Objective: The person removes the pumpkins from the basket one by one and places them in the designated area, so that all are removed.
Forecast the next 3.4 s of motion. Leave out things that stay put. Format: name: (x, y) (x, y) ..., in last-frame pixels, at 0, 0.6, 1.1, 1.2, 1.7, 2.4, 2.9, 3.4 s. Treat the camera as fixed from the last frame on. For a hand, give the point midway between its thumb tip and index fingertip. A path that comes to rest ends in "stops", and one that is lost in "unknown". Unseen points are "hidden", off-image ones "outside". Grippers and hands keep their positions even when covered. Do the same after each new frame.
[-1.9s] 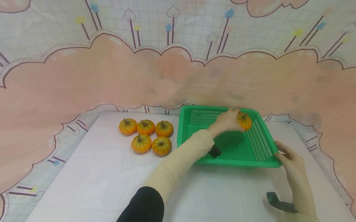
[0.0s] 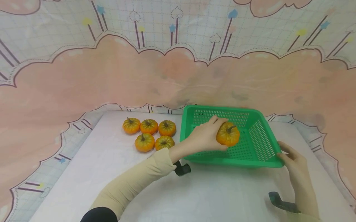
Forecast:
small orange pumpkin: (228, 134) (206, 134) (186, 134) (181, 134) (161, 135) (133, 137) (125, 139) (123, 140)
left hand: (224, 134) (202, 133) (183, 133) (178, 133) (158, 134) (129, 136) (120, 138) (120, 140)

